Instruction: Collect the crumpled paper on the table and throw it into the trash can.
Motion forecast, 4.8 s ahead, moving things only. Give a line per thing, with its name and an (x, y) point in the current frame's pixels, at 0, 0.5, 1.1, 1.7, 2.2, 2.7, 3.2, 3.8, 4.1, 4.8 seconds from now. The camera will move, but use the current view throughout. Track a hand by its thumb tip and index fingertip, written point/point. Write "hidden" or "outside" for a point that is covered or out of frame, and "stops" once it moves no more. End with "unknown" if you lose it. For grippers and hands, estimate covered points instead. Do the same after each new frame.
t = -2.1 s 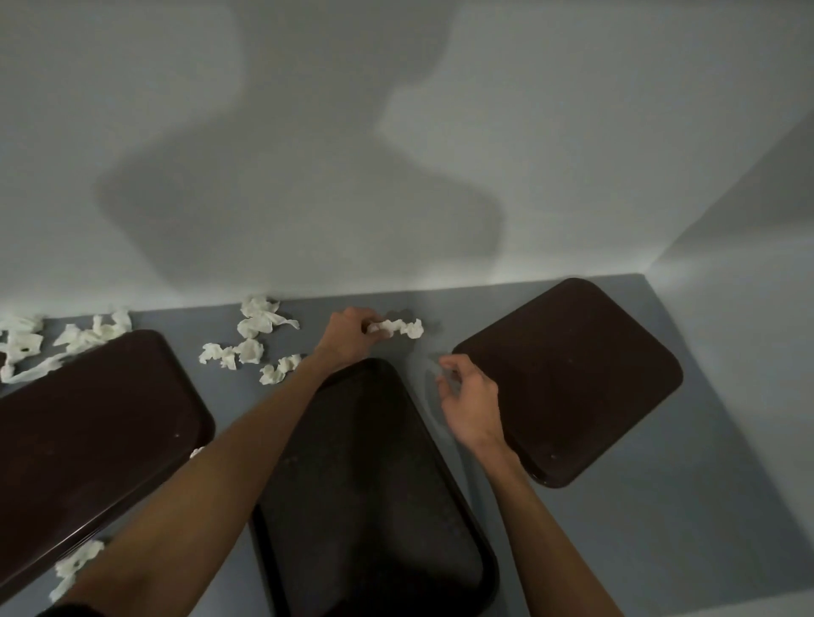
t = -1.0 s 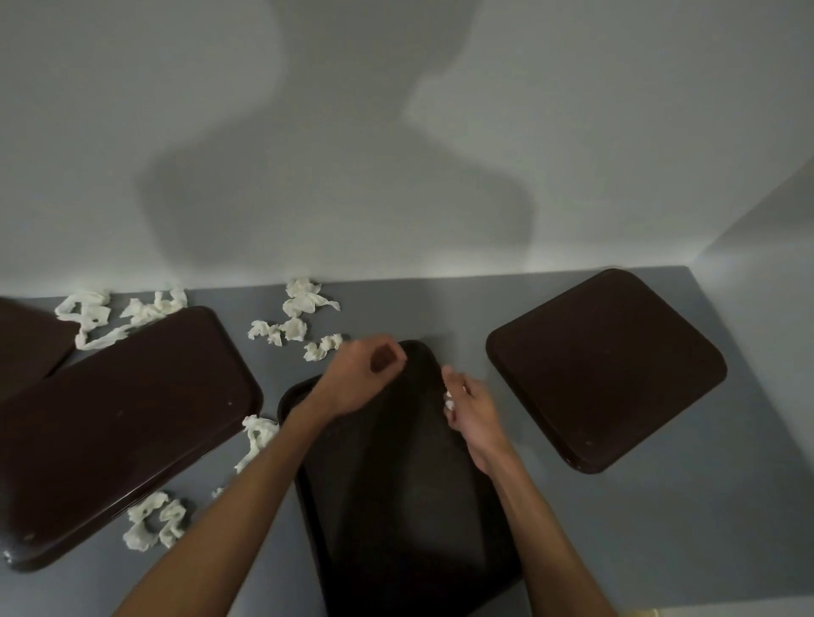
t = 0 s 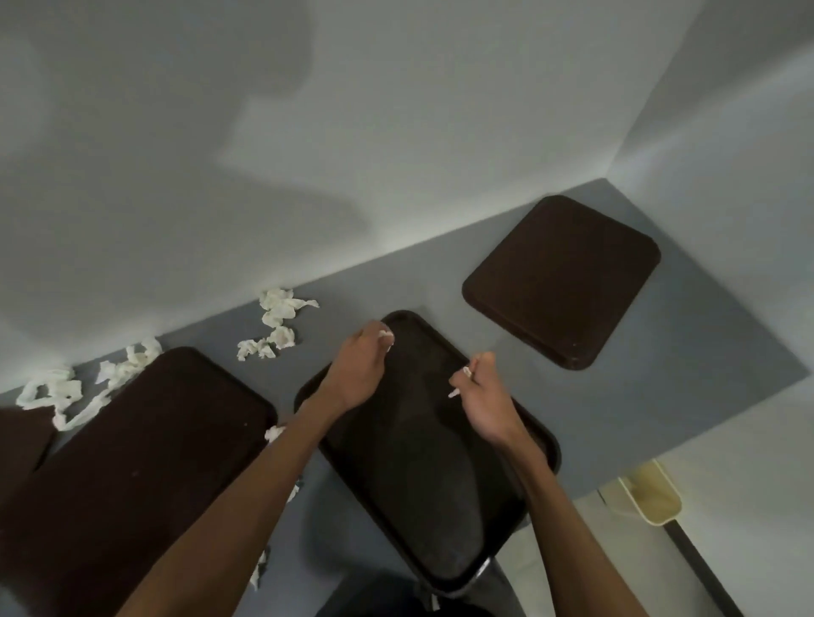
twisted white crumpled paper: (462, 379) (661, 440) outside (699, 512) hidden hidden hidden hidden hidden hidden
small white crumpled paper: (385, 336) (610, 427) (811, 517) (673, 487) hidden hidden hidden hidden hidden hidden
curled white crumpled paper: (202, 554) (202, 554) (202, 554) (202, 554) (202, 554) (202, 554) (202, 554) (202, 554) (202, 554) (217, 563)
twisted white crumpled paper: (258, 570) (258, 570) (258, 570) (258, 570) (258, 570) (258, 570) (258, 570) (258, 570) (258, 570) (230, 555)
left hand: (387, 334)/(386, 343) (598, 425)/(600, 419) (795, 517)/(789, 512) (669, 493)/(665, 483) (663, 489)/(659, 471) (714, 514)/(705, 483) outside/(649, 591) outside outside (203, 588)/(204, 544)
right hand: (459, 374)/(466, 375) (662, 440)/(661, 436) outside (699, 515)/(706, 509) (694, 513)/(700, 506) (775, 540)/(776, 524) outside/(759, 597) outside outside (230, 596)/(211, 545)

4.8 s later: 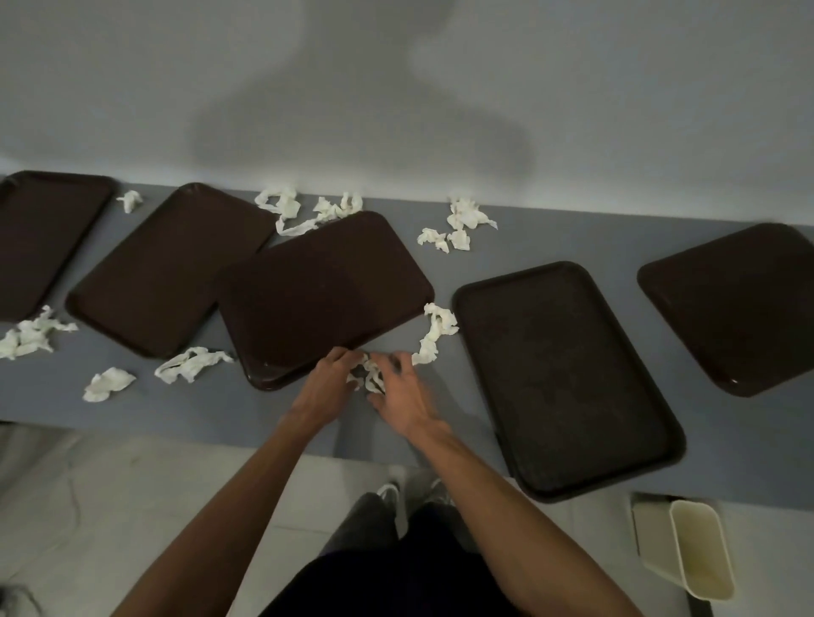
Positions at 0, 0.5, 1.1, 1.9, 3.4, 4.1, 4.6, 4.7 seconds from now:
curled white crumpled paper: (357, 378) (363, 379) (457, 406) (769, 574) hidden hidden hidden hidden
twisted white crumpled paper: (374, 375) (384, 388) (515, 429) outside hidden hidden hidden hidden
left hand: (354, 385)/(362, 357) (346, 382)/(359, 369) (452, 411)/(475, 418) (807, 603)/(805, 606) (764, 567)/(737, 543) outside/(795, 569) (690, 613)/(688, 588) (648, 600)/(649, 579)
right hand: (371, 400)/(370, 358) (395, 396)/(385, 374) (527, 443)/(510, 422) outside (768, 602)/(774, 590) outside outside (781, 612)/(771, 579)

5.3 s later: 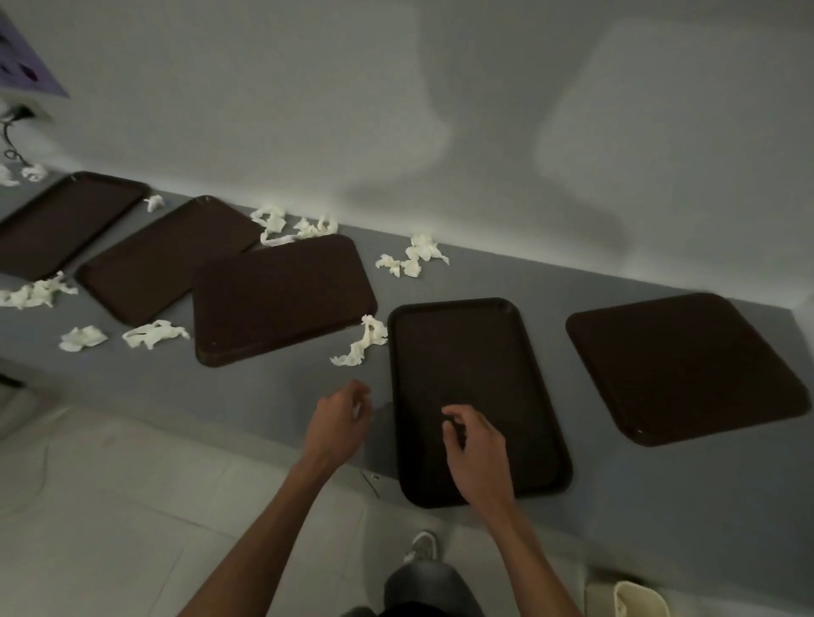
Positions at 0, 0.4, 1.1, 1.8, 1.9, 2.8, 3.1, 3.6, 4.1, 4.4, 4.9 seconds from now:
long white crumpled paper: (359, 345) (359, 345) (351, 320) (320, 311) (316, 315) (304, 310) (299, 319) (342, 330) (486, 400) (650, 551) outside
small white paper wad: (379, 332) (379, 332) (379, 332) (379, 332) (379, 332) (368, 325) (368, 352) (363, 381) (529, 454) (692, 603) outside
left hand: (368, 401)/(369, 393) (361, 355)/(352, 347) (316, 318)/(312, 327) (302, 277)/(294, 283) (301, 294)/(307, 293) (296, 297)/(304, 309) (299, 310)/(293, 312) (334, 334)/(348, 333) (491, 400)/(491, 418) (673, 559)/(662, 586) outside
right hand: (447, 427)/(443, 413) (391, 337)/(394, 326) (375, 322)/(379, 328) (324, 322)/(323, 319) (323, 315)/(324, 310) (367, 334)/(359, 309) (368, 357)/(361, 339) (361, 382)/(354, 374) (528, 452)/(527, 442) (720, 615)/(721, 611) outside

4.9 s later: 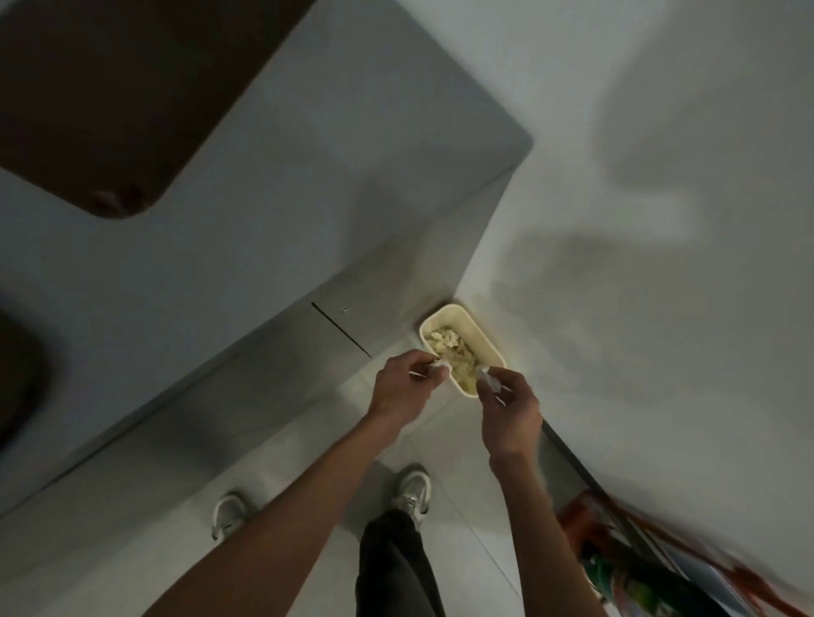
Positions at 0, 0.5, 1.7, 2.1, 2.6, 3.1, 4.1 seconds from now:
long white crumpled paper: (438, 366) (449, 347) hidden hidden hidden hidden hidden
small white paper wad: (487, 378) (481, 356) hidden hidden hidden hidden hidden
left hand: (450, 367)/(443, 366) (457, 349)/(449, 346) (48, 572)/(70, 504) outside outside outside outside
right hand: (483, 377)/(492, 370) (476, 354)/(482, 355) (117, 558)/(169, 478) outside outside outside outside

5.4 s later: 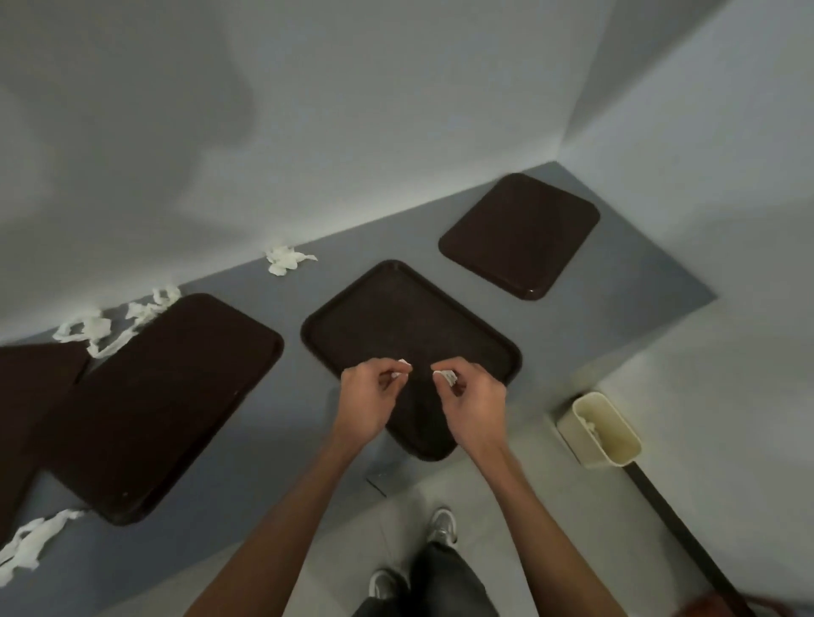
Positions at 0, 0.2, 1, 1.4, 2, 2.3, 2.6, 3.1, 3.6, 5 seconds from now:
small white crumpled paper: (401, 368) (470, 387) (653, 419) (632, 418) hidden hidden hidden hidden hidden hidden
small white paper wad: (445, 375) (530, 402) (682, 441) (649, 442) hidden hidden hidden hidden hidden hidden
white crumpled paper with pointed tail: (290, 263) (290, 263) (290, 263) (290, 263) (290, 263) (290, 263) (290, 263) (290, 263) (290, 263) (314, 280)
left hand: (402, 379)/(409, 369) (471, 397)/(478, 376) (657, 424)/(660, 419) (636, 423)/(636, 418) (625, 421)/(620, 404) (617, 438)/(610, 412) (565, 478)/(558, 442) (396, 509)/(391, 479) (305, 390)/(304, 373) (282, 260)/(280, 262)
right hand: (438, 378)/(434, 372) (528, 403)/(524, 397) (683, 433)/(680, 432) (651, 438)/(650, 435) (663, 424)/(665, 416) (669, 433)/(669, 421) (638, 462)/(634, 443) (488, 477)/(482, 455) (366, 346)/(364, 332) (310, 277)/(302, 268)

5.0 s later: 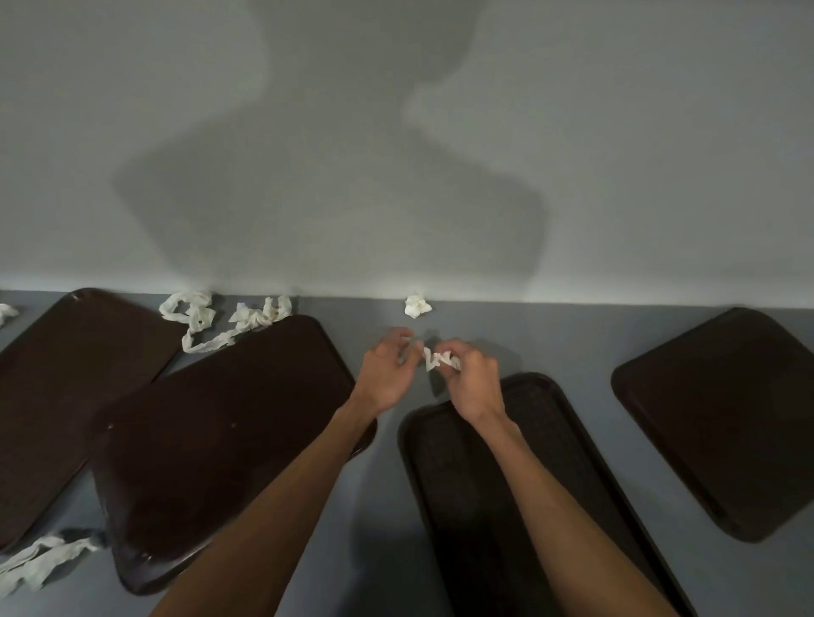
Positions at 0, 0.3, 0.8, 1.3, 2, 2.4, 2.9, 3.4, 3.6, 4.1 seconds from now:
white crumpled paper with pointed tail: (439, 360) (423, 357) (379, 373) (340, 395) (404, 470) (496, 616) outside outside outside outside
small white paper ball: (417, 307) (417, 307) (417, 307) (422, 316) (493, 490) outside outside outside outside outside
left hand: (419, 343)/(414, 337) (416, 342)/(446, 356) (375, 360)/(387, 378) (335, 389)/(355, 393) (403, 495)/(419, 480) outside outside outside outside outside
right hand: (441, 369)/(436, 354) (423, 367)/(435, 348) (412, 333)/(407, 328) (415, 331)/(419, 326) (483, 504)/(488, 494) outside outside outside outside outside

